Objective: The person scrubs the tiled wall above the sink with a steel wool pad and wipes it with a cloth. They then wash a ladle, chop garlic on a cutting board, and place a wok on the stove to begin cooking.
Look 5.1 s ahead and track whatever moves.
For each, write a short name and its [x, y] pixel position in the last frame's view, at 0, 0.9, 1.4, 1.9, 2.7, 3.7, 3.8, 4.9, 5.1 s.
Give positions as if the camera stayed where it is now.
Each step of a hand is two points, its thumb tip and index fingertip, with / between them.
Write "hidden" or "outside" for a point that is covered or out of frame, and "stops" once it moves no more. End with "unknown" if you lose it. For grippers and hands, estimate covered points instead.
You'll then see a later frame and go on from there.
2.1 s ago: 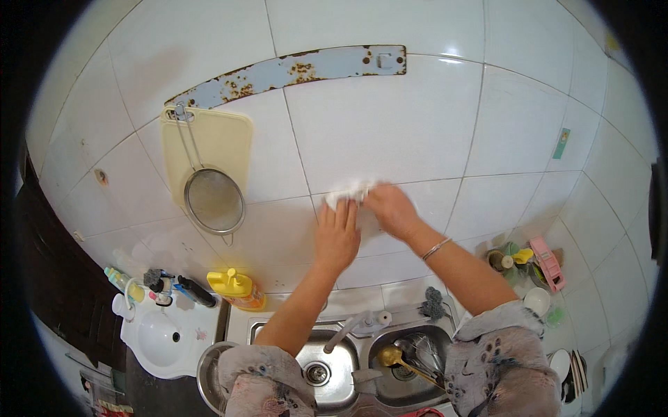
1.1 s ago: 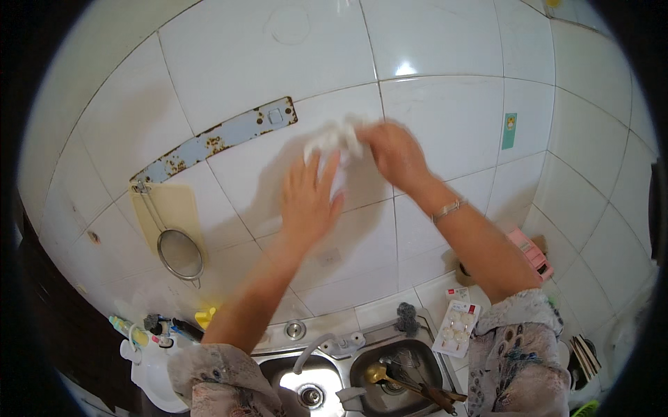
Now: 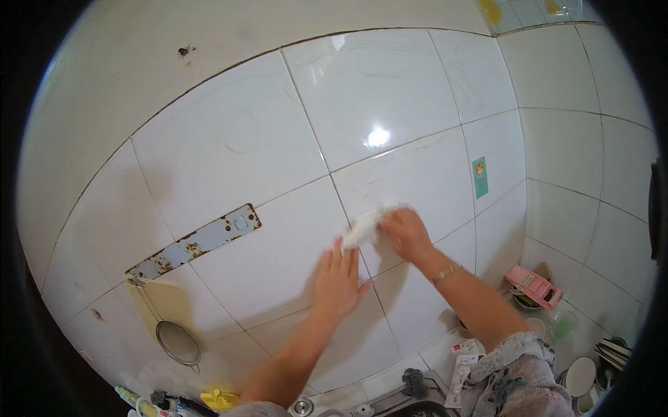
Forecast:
white wiping cloth: [364, 228] [410, 282] [414, 201] [419, 125] [437, 270] [392, 212] [385, 206] [422, 131] [437, 155]
left hand: [366, 282]/[351, 249] [393, 322]/[388, 289] [404, 245]/[399, 210] [421, 181]/[408, 142] [396, 257]/[396, 256] [378, 239]/[377, 215] [374, 246]/[376, 221] [424, 176]/[422, 146] [438, 191]/[440, 169]
right hand: [385, 231]/[383, 229] [425, 274]/[422, 272] [433, 211]/[430, 203] [440, 148]/[440, 132] [461, 255]/[458, 253] [421, 213]/[423, 200] [396, 229]/[397, 209] [426, 161]/[438, 135] [441, 184]/[455, 158]

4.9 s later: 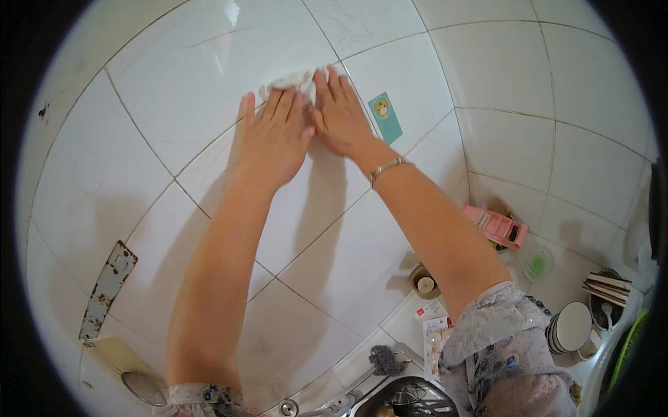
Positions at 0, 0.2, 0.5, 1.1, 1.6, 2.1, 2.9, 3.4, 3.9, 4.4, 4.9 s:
white wiping cloth: [295, 82] [327, 105] [377, 208] [316, 185] [352, 154] [326, 233] [275, 194] [222, 267] [283, 339] [135, 306] [135, 331]
left hand: [309, 136]/[297, 101] [335, 149]/[333, 122] [376, 243]/[371, 220] [330, 234]/[317, 209] [357, 204]/[356, 178] [313, 277]/[312, 254] [291, 255]/[277, 231] [241, 312]/[224, 288] [295, 363]/[277, 343] [168, 336]/[142, 321] [171, 345]/[146, 337]
right hand: [313, 116]/[322, 80] [343, 138]/[353, 103] [376, 232]/[388, 202] [327, 221]/[340, 182] [362, 195]/[379, 168] [326, 250]/[327, 225] [296, 228]/[305, 191] [255, 282]/[242, 249] [311, 350]/[302, 330] [165, 325]/[141, 300] [159, 339]/[133, 324]

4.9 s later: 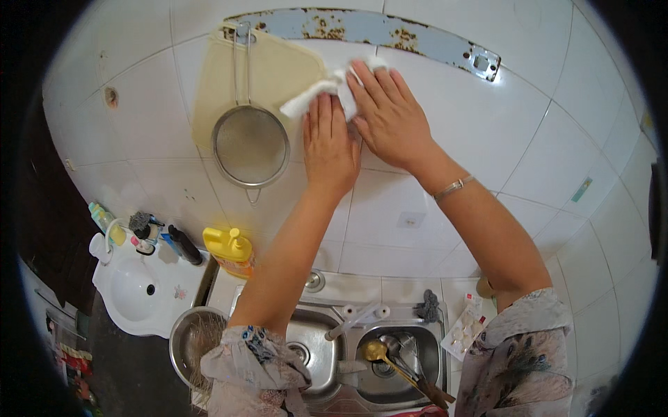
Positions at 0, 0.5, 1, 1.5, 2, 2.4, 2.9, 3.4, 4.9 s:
white wiping cloth: [329, 90] [315, 221] [399, 169] [412, 177] [378, 244] [279, 229] [379, 238] [475, 179] [428, 249]
left hand: [350, 141]/[334, 107] [326, 246]/[318, 223] [391, 216]/[396, 188] [395, 217]/[403, 186] [368, 254]/[376, 242] [288, 250]/[281, 230] [357, 255]/[367, 241] [458, 221]/[467, 195] [387, 232]/[384, 230]
right hand: [359, 126]/[354, 85] [344, 245]/[335, 218] [399, 211]/[412, 180] [417, 219]/[427, 186] [385, 272]/[392, 249] [310, 249]/[299, 233] [408, 259]/[399, 245] [467, 207]/[481, 194] [462, 246]/[457, 250]

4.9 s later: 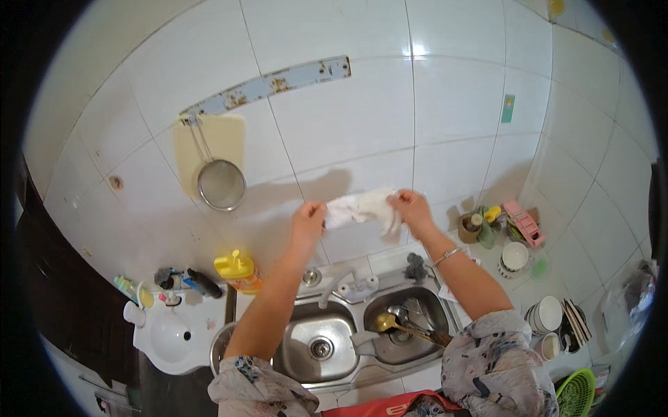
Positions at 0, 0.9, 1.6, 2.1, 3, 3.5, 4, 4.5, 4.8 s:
white wiping cloth: [362, 210] [323, 122] [361, 82] [310, 105] [259, 143] [270, 128] [315, 192] [367, 110] [426, 50]
left hand: [325, 208]/[325, 208] [315, 172]/[310, 152] [358, 125]/[364, 97] [309, 136]/[308, 118] [277, 171]/[260, 151] [281, 159]/[272, 136] [314, 216]/[310, 199] [368, 140]/[363, 118] [415, 81]/[420, 62]
right hand: [389, 197]/[389, 201] [334, 140]/[332, 116] [387, 92]/[381, 78] [325, 124]/[313, 104] [277, 162]/[266, 147] [295, 145]/[280, 132] [338, 201]/[324, 187] [383, 133]/[381, 109] [436, 83]/[438, 65]

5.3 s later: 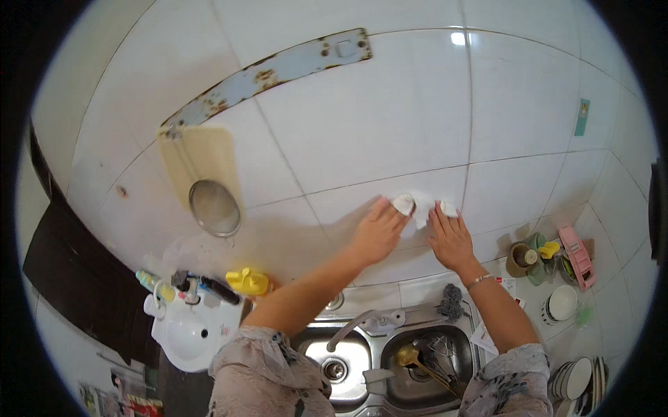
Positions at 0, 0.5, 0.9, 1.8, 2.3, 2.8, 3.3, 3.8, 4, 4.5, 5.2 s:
white wiping cloth: [422, 206] [327, 219] [278, 114] [256, 192] [246, 182] [274, 187] [339, 102] [493, 72] [468, 181] [423, 46] [515, 174]
left hand: [396, 235]/[403, 210] [327, 237]/[321, 215] [301, 157]/[285, 139] [282, 208]/[259, 194] [294, 221]/[267, 203] [290, 220]/[270, 195] [365, 143]/[343, 109] [490, 125]/[498, 91] [455, 212]/[465, 189] [421, 113]/[422, 62] [499, 202]/[508, 181]
right hand: [427, 237]/[430, 209] [347, 242]/[333, 215] [314, 158]/[298, 123] [277, 200]/[258, 185] [266, 209]/[249, 196] [300, 191]/[290, 186] [385, 102]/[372, 95] [519, 98]/[518, 87] [483, 195]/[481, 186] [469, 70]/[467, 64] [525, 195]/[526, 192]

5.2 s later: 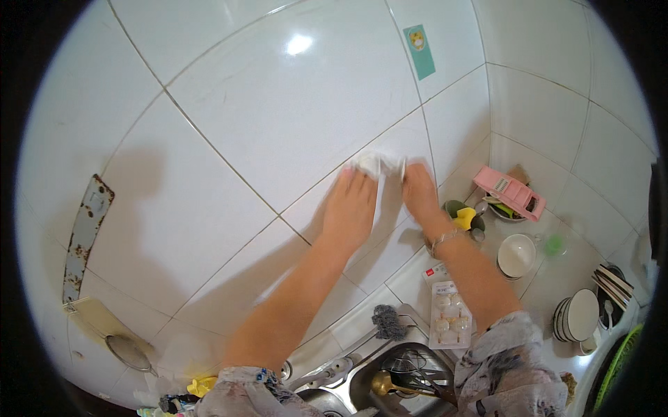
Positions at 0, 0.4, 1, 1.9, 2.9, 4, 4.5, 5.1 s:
white wiping cloth: [377, 165] [223, 183] [220, 333] outside outside outside outside outside
left hand: [370, 209]/[369, 179] [231, 242]/[212, 201] [241, 364]/[224, 342] outside outside outside outside outside
right hand: [404, 179]/[403, 174] [268, 179]/[260, 174] [256, 333]/[251, 329] outside outside outside outside outside

